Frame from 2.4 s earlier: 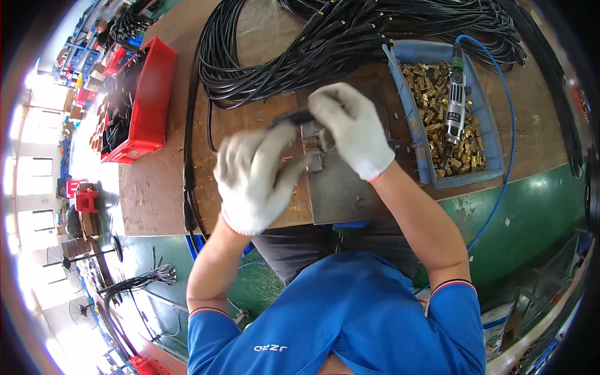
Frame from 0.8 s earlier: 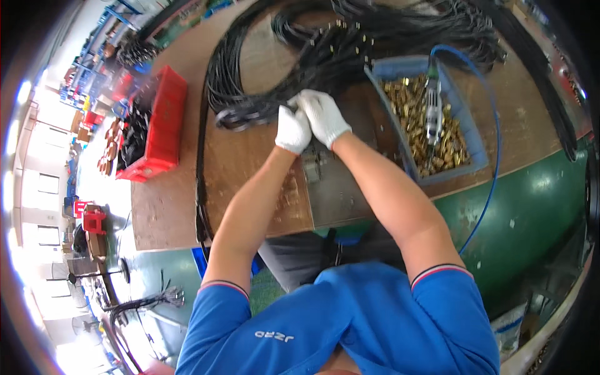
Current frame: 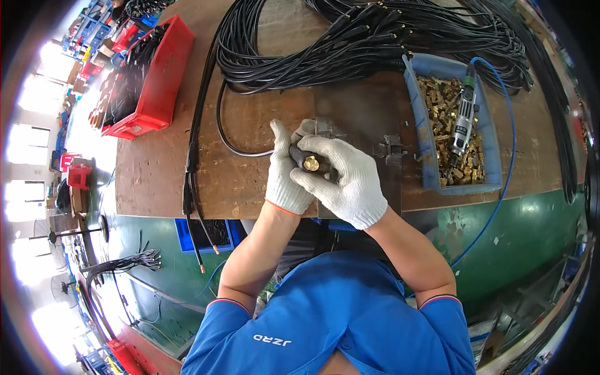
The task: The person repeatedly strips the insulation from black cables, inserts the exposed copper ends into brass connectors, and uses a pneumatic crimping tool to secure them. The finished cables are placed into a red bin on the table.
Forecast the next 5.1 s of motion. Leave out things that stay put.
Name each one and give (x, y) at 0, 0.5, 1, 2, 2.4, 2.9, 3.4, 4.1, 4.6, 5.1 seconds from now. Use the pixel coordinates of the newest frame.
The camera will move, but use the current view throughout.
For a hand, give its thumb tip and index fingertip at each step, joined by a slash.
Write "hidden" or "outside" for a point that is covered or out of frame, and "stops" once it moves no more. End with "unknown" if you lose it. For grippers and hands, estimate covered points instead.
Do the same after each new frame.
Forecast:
black cable with plug sleeve: (192, 161) (192, 161) (192, 161) (192, 161) (210, 151) (256, 126) (236, 133) (235, 139) (232, 140) (230, 140)
brass connector: hidden hidden hidden hidden hidden hidden hidden hidden (375, 129) (348, 133)
left hand: (268, 124)/(311, 125) (268, 126)/(309, 121) (267, 128)/(307, 124) (220, 183)/(210, 177) (222, 199)/(211, 179) (315, 180)/(325, 153) (306, 179)/(316, 166) (306, 170)/(321, 158) (310, 160)/(326, 142) (308, 152)/(324, 129)
right hand: (296, 177)/(302, 144) (291, 182)/(295, 153) (302, 176)/(308, 154) (367, 61)/(373, 48) (265, 208)/(269, 189) (326, 183)/(329, 177) (351, 179)/(356, 174) (428, 111)/(426, 107) (387, 128)/(381, 118) (362, 131)/(347, 125)

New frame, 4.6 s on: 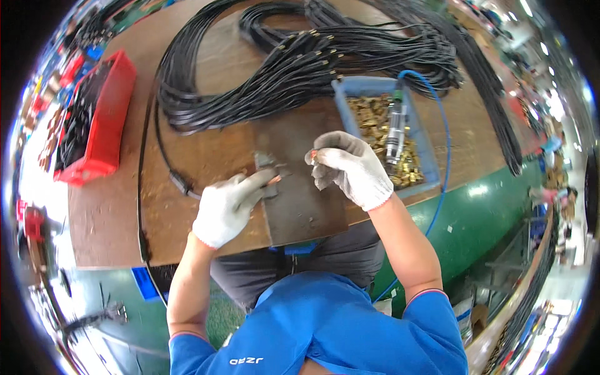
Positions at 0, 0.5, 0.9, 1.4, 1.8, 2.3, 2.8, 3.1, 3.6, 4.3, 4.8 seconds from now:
black cable with plug sleeve: (181, 183) (178, 182) (178, 182) (173, 182) stops
brass connector: (313, 156) (288, 163) (288, 165) (285, 171) (276, 175) (269, 169) (269, 172) (271, 172) stops
pneumatic tool with blue hose: (396, 129) (396, 129) (396, 129) (396, 129) (396, 129) (396, 129) (396, 129) (396, 129) (396, 129) (421, 109) (288, 125)
left hand: (256, 193)/(269, 173) (253, 186)/(266, 162) (249, 187)/(267, 163) (250, 194)/(270, 169) (257, 187)/(257, 177) (253, 177)/(254, 168) (257, 179)/(258, 171) stops
right hand: (324, 152)/(317, 144) (301, 159)/(286, 154) (298, 159)/(283, 157) (292, 166)/(285, 164) (282, 170)/(277, 168) (277, 164)/(277, 157) (276, 168)/(276, 160) (277, 168)/(277, 160) (347, 131)/(353, 120) (433, 93)/(424, 74) (289, 119)/(284, 96)

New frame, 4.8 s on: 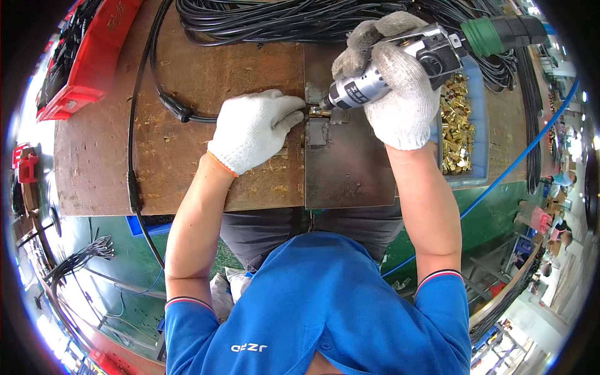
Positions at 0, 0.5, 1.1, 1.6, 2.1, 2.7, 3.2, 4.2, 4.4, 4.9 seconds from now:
black cable with plug sleeve: (175, 107) (175, 106) (175, 108) (173, 108) (182, 109) (186, 105) (195, 89) (277, 125) (283, 131) (298, 137)
brass connector: (320, 112) (314, 113) (317, 114) (315, 110) (331, 121) (334, 117) (360, 102) (357, 122) (353, 128) (330, 137)
pneumatic tool with blue hose: (403, 66) (371, 68) (369, 63) (405, 60) (473, 104) (470, 109) stops
left hand: (296, 115)/(298, 104) (295, 116)/(295, 108) (294, 116)/(297, 107) (294, 113)/(296, 103) (309, 130)/(313, 111) (313, 131)/(315, 113) (288, 141)/(294, 84) (276, 144)/(272, 100) (278, 149)/(278, 108) (306, 160)/(294, 117)
right hand: (389, 57)/(389, 24) (318, 106)/(315, 79) (305, 79)/(316, 53) (354, 39)/(353, 24) (471, 73)/(474, 76) (343, 116)/(331, 108) (372, 94)/(355, 93) (369, 134)/(369, 114) (364, 138)/(365, 121) (344, 146)/(344, 130)

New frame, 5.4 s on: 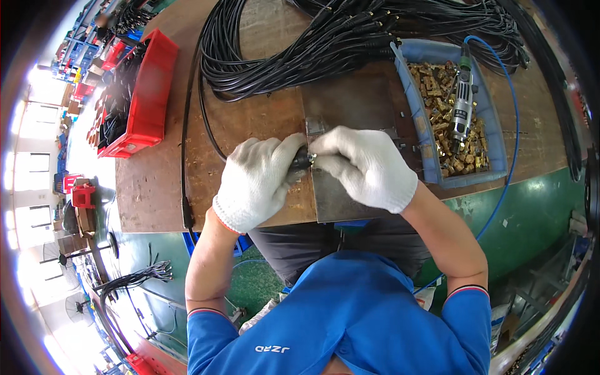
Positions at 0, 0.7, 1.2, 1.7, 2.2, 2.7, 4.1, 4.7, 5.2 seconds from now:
black cable with plug sleeve: (299, 158) (287, 87) (296, 71) (287, 107) (283, 172) hidden hidden hidden hidden
black cable with plug sleeve: (187, 213) (187, 213) (187, 213) (187, 213) (187, 213) (187, 213) (229, 170) stops
brass connector: (312, 157) hidden hidden (311, 107) (295, 180) hidden hidden hidden hidden
left hand: (293, 171)/(299, 133) (231, 44)/(283, 46) (316, 75)/(325, 80) (248, 77)/(280, 83) (243, 145)/(283, 136) (248, 175)/(268, 161) (286, 195)/(291, 178) (299, 173)/(313, 155) (301, 170)/(321, 151)
right hand: (320, 156)/(317, 150) (314, 76)/(308, 82) (308, 62)/(294, 68) (339, 68)/(340, 68) (279, 191)/(278, 164) (342, 80)/(347, 65) (318, 200)/(322, 189) (397, 108)/(399, 97) (438, 87)/(431, 76)

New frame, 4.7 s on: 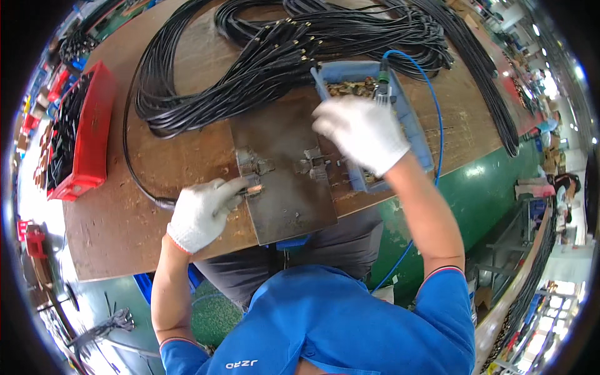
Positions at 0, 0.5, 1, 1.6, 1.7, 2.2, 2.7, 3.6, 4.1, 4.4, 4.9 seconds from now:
brass connector: hidden hidden (291, 141) (261, 160) (261, 160) (263, 164) (252, 171) (253, 169) stops
left hand: (236, 201)/(247, 183) (237, 198)/(254, 178) (228, 188)/(242, 164) (225, 186)/(238, 161) (225, 186)/(239, 161) (224, 193)/(241, 166) (235, 183)/(236, 172) (239, 179)/(241, 169) stops
right hand: (321, 129)/(322, 119) (361, 103)/(355, 94) (304, 136)/(294, 126) (277, 162)/(270, 143) (276, 162)/(268, 144) (274, 167)/(266, 150) (262, 178)/(255, 168) (262, 170)/(257, 162) (260, 166)/(257, 160) (263, 165)/(259, 158) (263, 161)/(262, 153)

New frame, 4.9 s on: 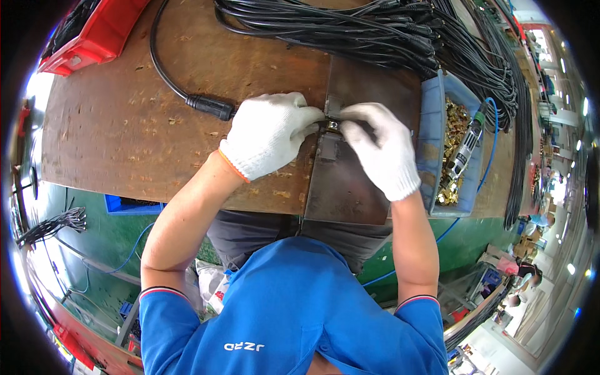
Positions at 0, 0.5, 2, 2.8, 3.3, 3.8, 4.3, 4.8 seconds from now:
black cable with plug sleeve: (210, 106) (210, 105) (209, 105) (210, 103) (205, 115) (209, 120) (219, 108) (282, 122)
brass connector: (333, 125) (334, 125) (331, 126) (329, 122) (346, 139) (350, 137) (369, 129) (387, 142)
pneumatic tool with blue hose: (467, 148) (468, 146) (416, 95) (491, 140) (463, 146) (468, 151) stops
left hand: (310, 127)/(317, 118) (311, 123)/(317, 115) (307, 122)/(314, 114) (306, 119)/(309, 110) (317, 138)/(322, 128) (326, 141)/(330, 125) (309, 145)/(325, 103) (270, 137)/(280, 100)
right hand: (348, 125)/(349, 115) (459, 138)/(481, 127) (354, 104)/(367, 71) (538, 121)/(527, 98) (462, 120)/(464, 120) (360, 141)/(349, 125) (382, 125)/(368, 120) (392, 151)/(386, 129)

